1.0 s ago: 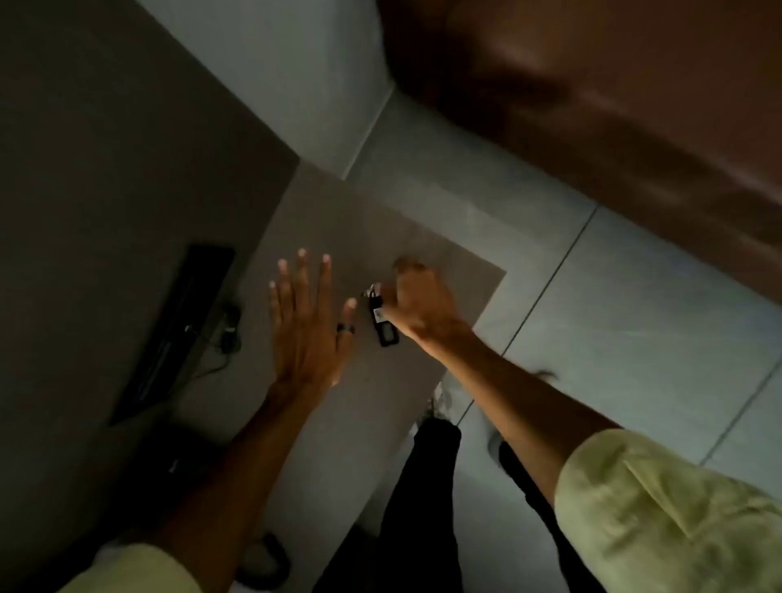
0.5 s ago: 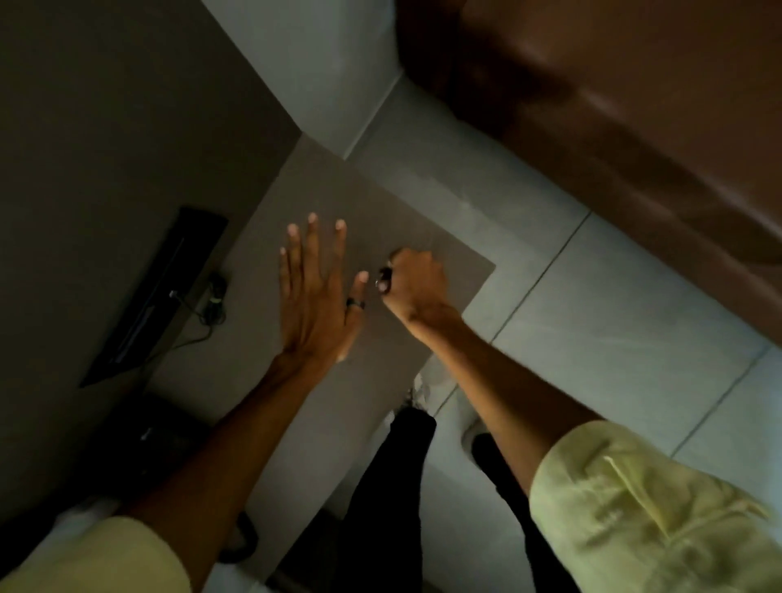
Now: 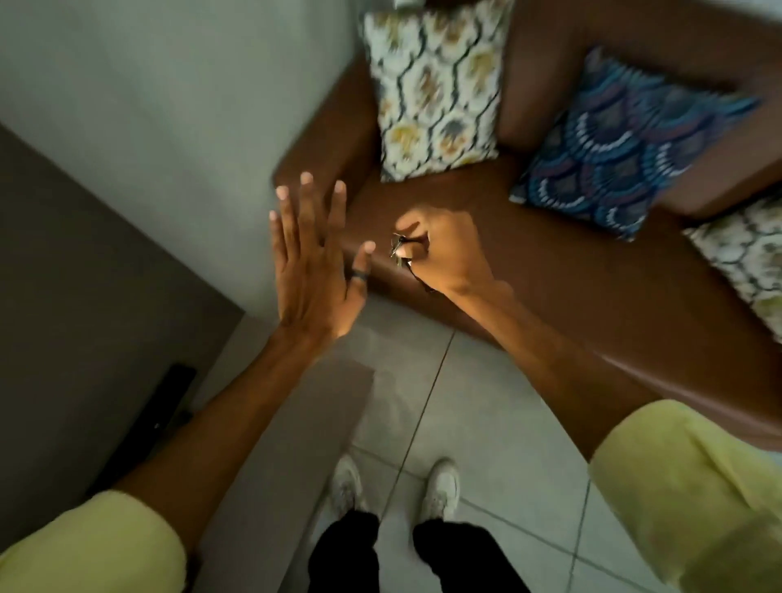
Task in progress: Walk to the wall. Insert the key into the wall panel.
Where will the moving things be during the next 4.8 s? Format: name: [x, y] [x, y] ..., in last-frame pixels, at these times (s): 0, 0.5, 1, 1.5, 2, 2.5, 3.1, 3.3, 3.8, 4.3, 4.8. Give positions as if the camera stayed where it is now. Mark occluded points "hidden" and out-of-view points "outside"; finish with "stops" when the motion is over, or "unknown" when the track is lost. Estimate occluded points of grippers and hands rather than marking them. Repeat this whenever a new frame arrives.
key with black tag: [403, 254] outside hidden hidden hidden hidden hidden hidden hidden outside outside

